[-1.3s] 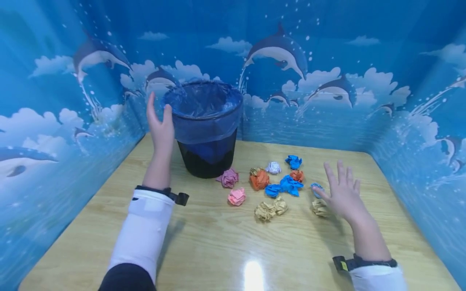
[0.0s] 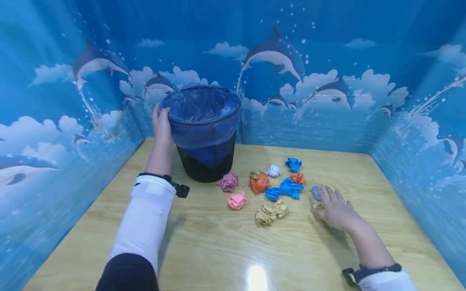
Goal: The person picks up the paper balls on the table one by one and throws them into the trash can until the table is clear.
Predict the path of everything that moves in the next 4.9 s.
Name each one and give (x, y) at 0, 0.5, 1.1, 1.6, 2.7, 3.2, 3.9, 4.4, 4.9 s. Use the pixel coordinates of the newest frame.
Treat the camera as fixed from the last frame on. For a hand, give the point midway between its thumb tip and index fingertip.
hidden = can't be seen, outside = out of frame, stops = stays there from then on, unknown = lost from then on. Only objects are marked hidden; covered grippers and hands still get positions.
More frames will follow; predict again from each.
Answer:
tan crumpled paper ball: (317, 209) (318, 209) (317, 211) (318, 211) (318, 187) (313, 171) (295, 144) (277, 127) (255, 109)
right hand: (313, 199) (313, 206) (311, 212) (314, 215) (313, 190) (308, 174) (291, 146) (271, 130) (248, 111)

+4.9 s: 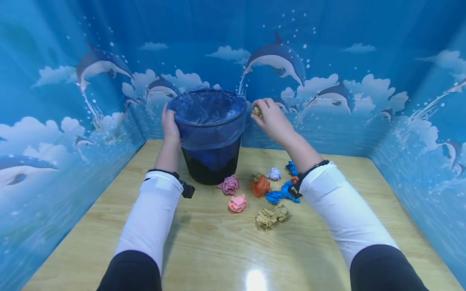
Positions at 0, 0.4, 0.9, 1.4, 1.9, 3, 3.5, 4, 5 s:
tan crumpled paper ball: (257, 111) (242, 101) (223, 100) (217, 98) (214, 96) hidden hidden hidden hidden
right hand: (250, 113) (234, 101) (215, 98) (209, 96) (205, 95) (204, 94) (207, 93) (214, 91) (245, 99)

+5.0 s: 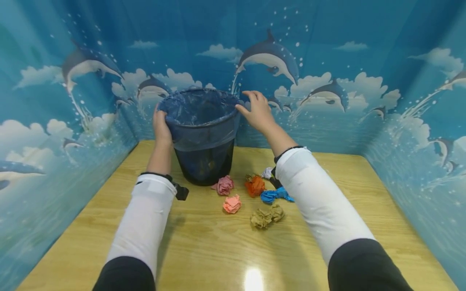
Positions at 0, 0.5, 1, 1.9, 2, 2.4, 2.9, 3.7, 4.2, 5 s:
right hand: (238, 98) (250, 109) (264, 120) (266, 142) (265, 144) (261, 153) (260, 158) (258, 166) (258, 170) (258, 173)

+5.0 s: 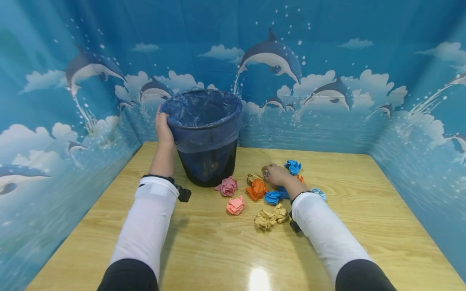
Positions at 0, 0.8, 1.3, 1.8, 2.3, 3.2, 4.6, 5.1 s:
white crumpled paper ball: (267, 173) (267, 173) (268, 174) (268, 172) (268, 170) (267, 156) (264, 133) (265, 122)
right hand: (262, 173) (263, 176) (265, 176) (264, 174) (264, 171) (264, 157) (260, 132) (262, 122)

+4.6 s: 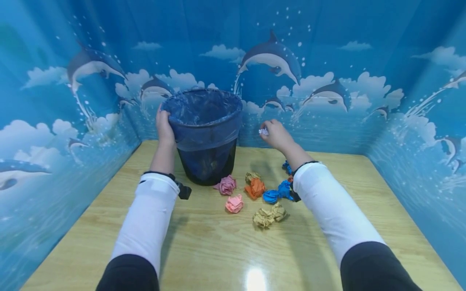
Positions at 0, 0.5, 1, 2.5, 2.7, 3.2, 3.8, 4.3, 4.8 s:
white crumpled paper ball: (264, 133) (265, 122) (264, 108) (220, 92) (216, 96) (213, 102) hidden hidden hidden
right hand: (260, 132) (261, 122) (260, 108) (214, 91) (210, 96) (207, 103) (208, 105) (214, 97) (229, 90)

